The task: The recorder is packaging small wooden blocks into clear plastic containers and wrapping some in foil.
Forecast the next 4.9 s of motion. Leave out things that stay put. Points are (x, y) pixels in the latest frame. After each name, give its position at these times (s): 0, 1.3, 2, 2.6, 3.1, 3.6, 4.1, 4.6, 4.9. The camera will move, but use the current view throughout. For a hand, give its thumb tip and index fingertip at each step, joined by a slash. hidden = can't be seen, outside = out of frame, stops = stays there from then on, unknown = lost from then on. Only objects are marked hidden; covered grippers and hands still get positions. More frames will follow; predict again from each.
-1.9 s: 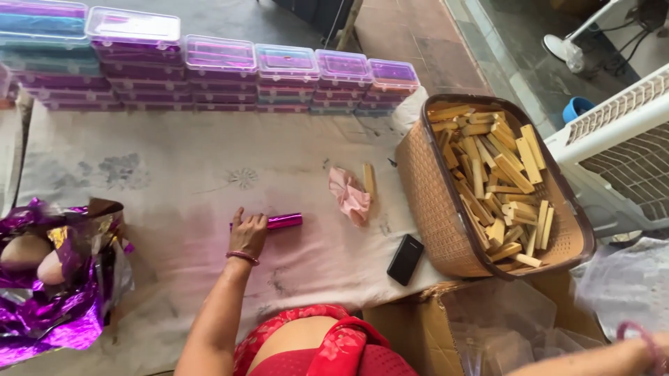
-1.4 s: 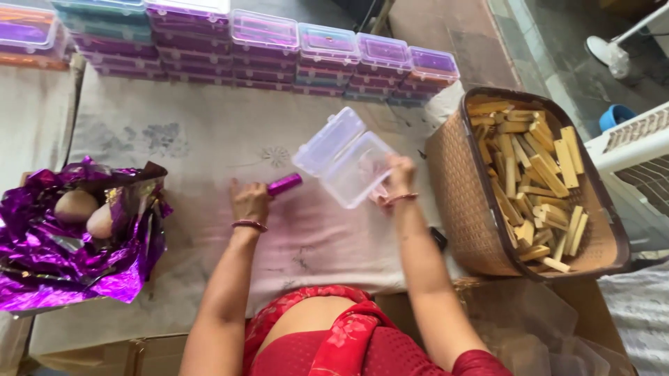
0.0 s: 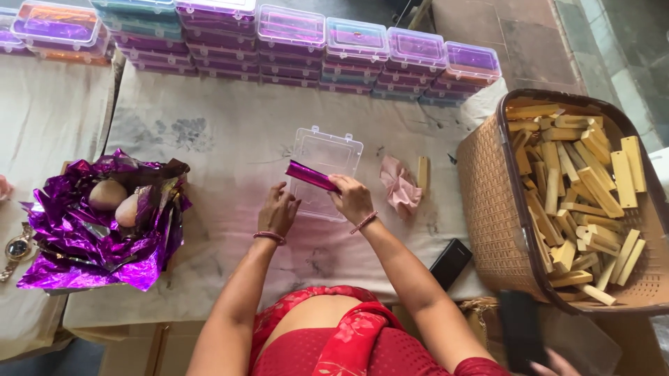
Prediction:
purple foil-wrapped block: (315, 178) (307, 194) (313, 200) stops
clear plastic hinged container: (323, 175) (309, 188) (314, 193) stops
left hand: (300, 202)/(293, 198) (283, 213)/(281, 199) (283, 207)/(285, 195) (288, 210)/(287, 196) (283, 207)/(283, 190) (310, 220)/(308, 211) (321, 239)/(318, 233) stops
right hand: (330, 192)/(330, 177) (324, 201)/(321, 193) (325, 206)/(320, 197) (322, 208)/(320, 198) (324, 203)/(320, 193) (327, 207)/(317, 199) (326, 207)/(317, 198) (328, 209)/(318, 193) (327, 211)/(329, 192)

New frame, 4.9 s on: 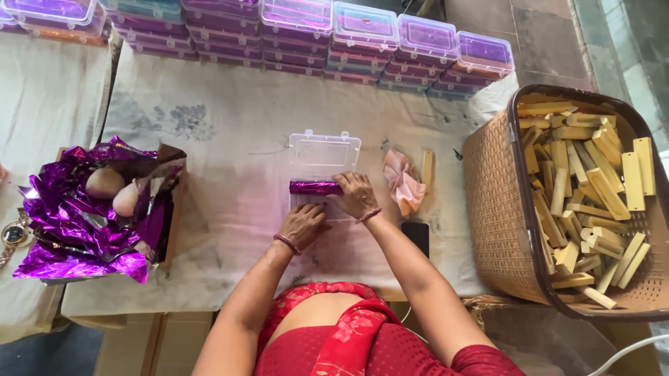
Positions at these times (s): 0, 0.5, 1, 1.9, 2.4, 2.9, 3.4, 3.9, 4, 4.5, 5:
purple foil-wrapped block: (318, 188) (340, 158) (349, 122) (340, 116) stops
clear plastic hinged container: (322, 179) (342, 150) (350, 116) (342, 108) stops
black power bank: (415, 242) (415, 242) (415, 242) (415, 242) (415, 242) (415, 242) (415, 242) (415, 242) (415, 242) (420, 248) (452, 234)
small wooden block: hidden hidden hidden hidden hidden (536, 190) (394, 157) (329, 199) (329, 199) (319, 199) (321, 193)
small wooden block: hidden hidden hidden hidden hidden (547, 186) (404, 151) (313, 197) (317, 199) (315, 189) (317, 184)
left hand: (329, 227)/(321, 217) (299, 201)/(281, 181) (301, 209)/(290, 193) (273, 201)/(263, 190) unknown
right hand: (332, 197)/(334, 178) (346, 195)/(343, 191) (358, 159)/(354, 152) (552, 216)/(557, 216) (530, 226)/(535, 214) (542, 197)/(552, 185) (375, 163)/(366, 156) (370, 187)/(381, 162) (372, 202)/(389, 177) (403, 245)/(439, 221) (431, 220)/(449, 193)

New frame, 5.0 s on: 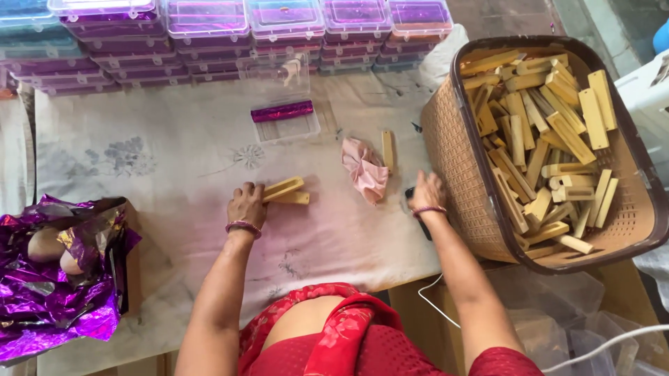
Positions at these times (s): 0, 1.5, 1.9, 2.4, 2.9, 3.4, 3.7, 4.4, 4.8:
pink cloth: (365, 169) (280, 167) (290, 161) (305, 160) (316, 166) (317, 168) (313, 170) (325, 168) (305, 185)
small wooden block: (285, 197) hidden hidden hidden (295, 189) (297, 190) (296, 192) (295, 196) (295, 181)
small wooden block: (280, 189) (300, 183) (301, 182) (287, 190) (293, 182) (284, 189) stops
left hand: (267, 202)/(262, 185) (276, 199)/(274, 189) (278, 200)/(278, 186) (283, 201)/(279, 185) (283, 195)/(282, 182) (284, 203)/(280, 190) (286, 205)/(280, 191) (290, 206)/(278, 194) (298, 191)/(299, 191)
right hand: (405, 198)/(417, 168) (285, 192)/(280, 182) (288, 190)/(287, 180) (300, 188)/(297, 180) (309, 193)/(308, 185) (300, 192)/(299, 183) (306, 194)/(303, 183) (313, 192)/(310, 177) (307, 196)/(306, 188)

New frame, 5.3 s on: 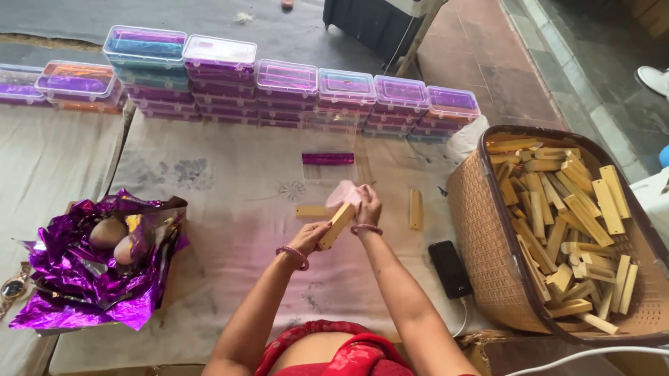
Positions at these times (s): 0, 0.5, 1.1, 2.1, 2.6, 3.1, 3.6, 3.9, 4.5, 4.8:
pink cloth: (346, 195) (353, 198) (319, 211) (322, 203) (305, 236) (351, 228) (313, 235) (325, 225) (310, 239) (333, 219)
small wooden block: (337, 226) (339, 213) (310, 224) (320, 246) (290, 208) (267, 215) stops
small wooden block: (319, 211) (319, 211) (319, 211) (319, 211) (319, 211) (328, 226) (324, 232) (317, 237) stops
left hand: (329, 221)/(333, 228) (322, 216)/(330, 218) (305, 211)/(304, 210) (311, 221)/(324, 219) (291, 208)/(292, 204) (317, 237)/(319, 217) (308, 238)/(315, 243) (303, 231)/(315, 238) stops
right hand: (354, 191)/(352, 189) (334, 207)/(345, 189) (309, 231)/(311, 220) (318, 216)/(318, 199) (310, 241)/(312, 224) (337, 242)/(343, 227) (316, 249)/(311, 243) (320, 239)/(316, 232) (314, 246)/(312, 243) (325, 233)/(323, 229)

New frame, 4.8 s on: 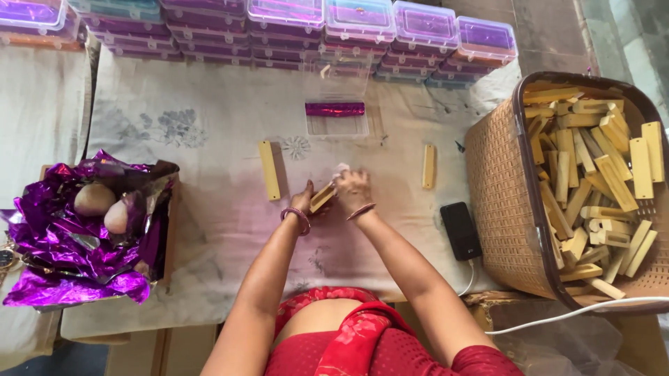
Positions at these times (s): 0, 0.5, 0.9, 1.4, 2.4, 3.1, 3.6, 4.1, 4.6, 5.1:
pink cloth: (342, 172) (338, 176) (328, 183) (324, 184) (334, 179) (346, 178) (345, 168) (345, 164) (320, 173) (311, 177)
small wooden block: (270, 170) (270, 170) (270, 170) (270, 170) (270, 170) (270, 170) (270, 170) (270, 170) (315, 174) (317, 174)
small wooden block: (326, 193) (324, 195) (335, 182) (333, 181) (327, 193) (328, 195) (332, 189) (339, 175) (340, 178) (342, 181)
left hand: (308, 180)/(323, 192) (309, 180)/(322, 195) (305, 178)/(316, 191) (305, 177)/(312, 189) (314, 184)/(320, 189) (315, 183)/(321, 191) (320, 176)/(328, 189) (316, 174)/(314, 169) (302, 170)/(306, 164) (286, 165)/(314, 174)
right hand: (332, 187)/(331, 183) (329, 185)/(329, 181) (328, 195)/(323, 185) (323, 196)/(318, 186) (328, 191)/(327, 184) (331, 193)/(333, 186) (332, 185)/(335, 166) (337, 177)/(340, 169) (321, 191)/(320, 178) (304, 201)/(298, 187)

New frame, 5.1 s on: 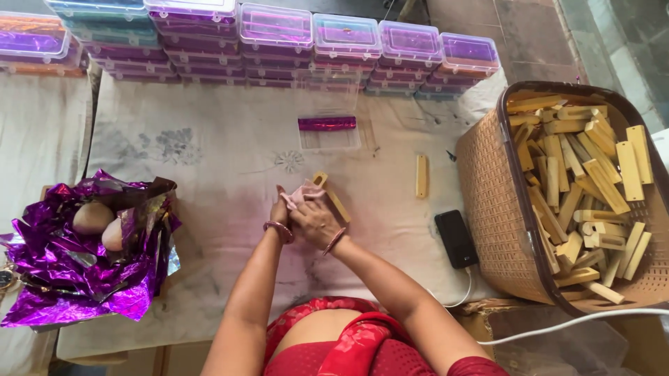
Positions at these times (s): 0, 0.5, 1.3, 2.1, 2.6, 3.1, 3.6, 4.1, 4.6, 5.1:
pink cloth: (304, 195) (342, 181) (321, 187) (330, 186) (333, 192) (344, 183) (352, 186) (347, 186) (333, 189) (319, 196)
small wooden block: (308, 193) (294, 198) (321, 184) (326, 192) (328, 196) (324, 197) (326, 195) (326, 197) (323, 198) (331, 194)
small wooden block: (337, 205) (337, 205) (332, 183) (335, 199) (328, 206) (324, 207) (324, 206) (324, 206) (322, 208) (331, 203)
left hand: (280, 184)/(308, 192) (293, 197)/(296, 194) (328, 223)/(312, 193) (313, 212)/(300, 179) stops
right hand: (298, 219)/(292, 206) (332, 191)/(332, 184) (323, 200)/(317, 184) (323, 202)/(319, 183) (323, 200)/(322, 187) (333, 195)/(329, 190) (342, 193)/(336, 189) (334, 198)/(331, 193) (329, 198)/(323, 191) (323, 211)/(314, 198)

